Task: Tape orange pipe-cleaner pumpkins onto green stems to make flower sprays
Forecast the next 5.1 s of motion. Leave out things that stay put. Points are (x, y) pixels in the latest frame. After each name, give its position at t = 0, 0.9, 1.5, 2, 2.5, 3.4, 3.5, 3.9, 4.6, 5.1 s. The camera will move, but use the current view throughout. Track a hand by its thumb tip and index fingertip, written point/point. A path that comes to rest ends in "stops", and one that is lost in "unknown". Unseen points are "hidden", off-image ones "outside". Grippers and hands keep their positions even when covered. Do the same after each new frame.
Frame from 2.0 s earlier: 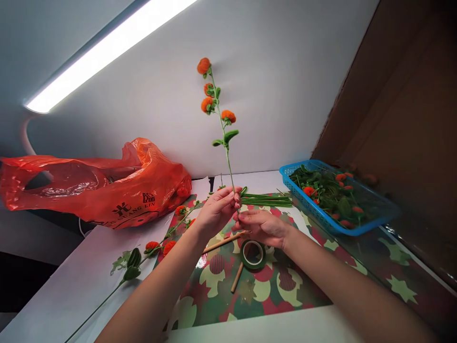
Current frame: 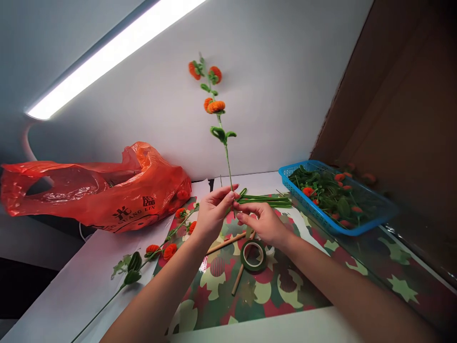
orange pumpkin flower spray: (225, 143) (234, 142) (222, 150) (224, 141) (219, 149) (227, 148) (222, 148) (222, 152) (219, 161) (219, 158)
left hand: (236, 195)/(237, 187) (239, 198)/(244, 192) (241, 196)/(241, 191) (237, 196)/(244, 195) (238, 195)/(237, 186) (244, 208)/(243, 207) (242, 206)/(237, 212) (239, 209)/(240, 218) (233, 215)/(240, 210) (208, 226)/(214, 214)
right hand: (236, 214)/(229, 208) (237, 218)/(235, 220) (235, 214)/(237, 219) (237, 220)/(236, 226) (234, 219)/(236, 223) (234, 218)/(234, 222) (235, 216)/(234, 221) (238, 221)/(234, 225) (233, 234)/(235, 236) (233, 232)/(237, 237)

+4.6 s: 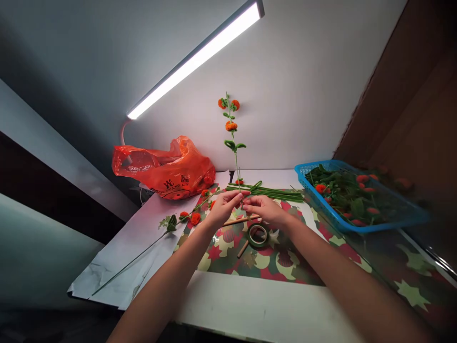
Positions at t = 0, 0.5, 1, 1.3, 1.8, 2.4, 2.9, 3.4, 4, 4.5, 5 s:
orange pumpkin flower spray: (236, 151) (235, 147) (232, 150) (232, 155) (225, 164) (228, 162) (215, 168) (221, 167) (223, 186) (228, 198) (226, 199)
left hand: (243, 195)/(250, 193) (223, 201)/(229, 194) (234, 210)/(235, 207) (238, 203)/(242, 203) (235, 206)/(236, 202) (233, 210)/(237, 203) (230, 208)/(228, 190) (231, 209)/(232, 192) (235, 236)/(230, 251) (234, 247)/(230, 263) (235, 251)/(229, 267)
right hand: (241, 207)/(243, 211) (241, 204)/(244, 210) (236, 207)/(241, 214) (236, 210)/(235, 216) (232, 220)/(235, 226) (230, 223)/(234, 229) (230, 224)/(233, 231) (230, 223)/(232, 229) (234, 240)/(231, 247) (235, 253)/(235, 264) (237, 251)/(240, 264)

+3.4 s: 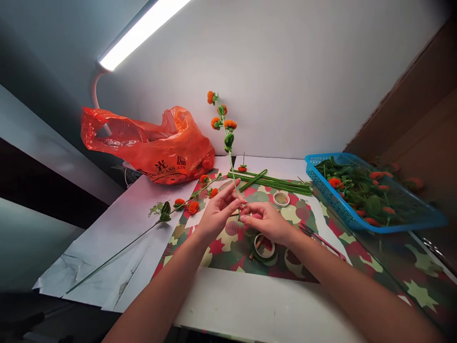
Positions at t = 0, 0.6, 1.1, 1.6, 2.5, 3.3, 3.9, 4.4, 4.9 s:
orange pumpkin flower spray: (230, 150) (230, 172) (234, 187) (232, 188) (236, 185) (220, 230) (209, 247) (213, 257) (222, 282)
green floral tape roll: (264, 247) (264, 247) (264, 247) (264, 247) (264, 247) (273, 242) (275, 237) stops
left hand: (241, 201)/(241, 180) (244, 231)/(238, 247) (242, 243)/(236, 260) (242, 247)/(234, 263) (244, 253)/(237, 266) outside outside (204, 340)/outside unknown
right hand: (239, 216)/(239, 222) (243, 236)/(240, 244) (242, 249)/(242, 260) (244, 247)/(247, 260) (245, 246)/(245, 248) (266, 219)/(261, 207) (194, 307)/(183, 279) (187, 335)/(190, 302) (212, 325)/(208, 298)

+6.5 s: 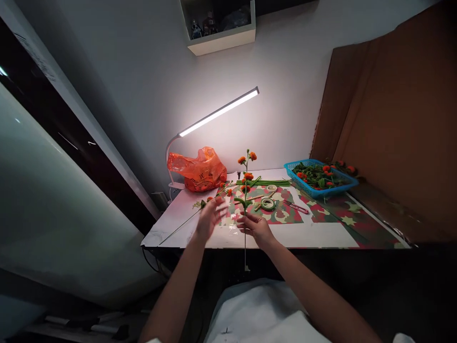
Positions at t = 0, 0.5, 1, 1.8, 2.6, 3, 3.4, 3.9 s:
orange pumpkin flower spray: (245, 205) (241, 202) (241, 205) (230, 211) (201, 201) (202, 204) (201, 204) (195, 207)
left hand: (217, 199)/(223, 197) (247, 261)/(249, 261) (236, 260)/(239, 256) (214, 284)/(218, 293) (168, 228)/(170, 231) (165, 235)/(168, 235) (166, 231)/(169, 231) (162, 235)/(164, 231)
right hand: (242, 217)/(240, 214) (237, 214)/(239, 211) (244, 211)/(239, 212) (225, 224)/(222, 215) (193, 204)/(197, 203) (197, 207)/(201, 203) (204, 199)/(204, 197) (234, 200)/(230, 201)

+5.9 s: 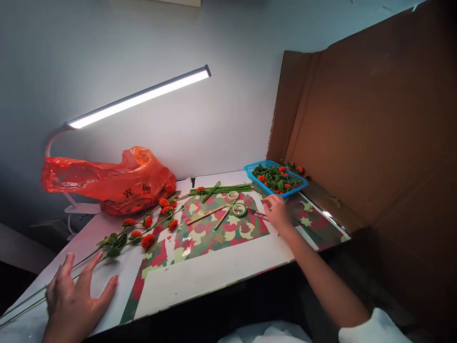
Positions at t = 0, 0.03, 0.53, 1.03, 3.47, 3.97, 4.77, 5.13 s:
green floral tape roll: (239, 210) (239, 210) (239, 210) (239, 210) (238, 218) (240, 218) (255, 231) (255, 231)
thin green wire stem: hidden hidden (307, 207) (268, 257) hidden hidden (221, 281) (225, 283)
left hand: (112, 273)/(102, 252) (113, 272)/(103, 252) (87, 281)/(90, 290) (148, 264)/(151, 250) unknown
right hand: (265, 204)/(262, 202) (269, 205)/(267, 203) (283, 211)/(285, 209) (271, 255)/(273, 265) (240, 219)/(235, 215) (240, 216)/(236, 212) (218, 204)/(216, 204) (225, 203)/(223, 204)

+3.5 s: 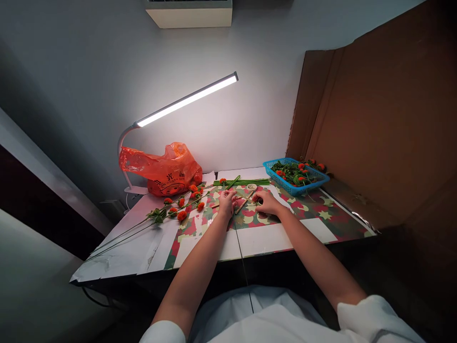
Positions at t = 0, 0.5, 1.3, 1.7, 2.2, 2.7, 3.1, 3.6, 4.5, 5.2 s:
green floral tape roll: (257, 199) (258, 199) (272, 202) stops
thin green wire stem: hidden hidden (239, 256) (243, 259) (245, 262) (241, 264) (243, 264) (243, 263) (248, 240) (241, 239)
right hand: (258, 207)/(254, 203) (258, 204)/(255, 201) (238, 191)/(237, 191) (245, 190)/(243, 191) (245, 190)/(243, 190) (243, 187)/(242, 187) (243, 186)/(241, 184) unknown

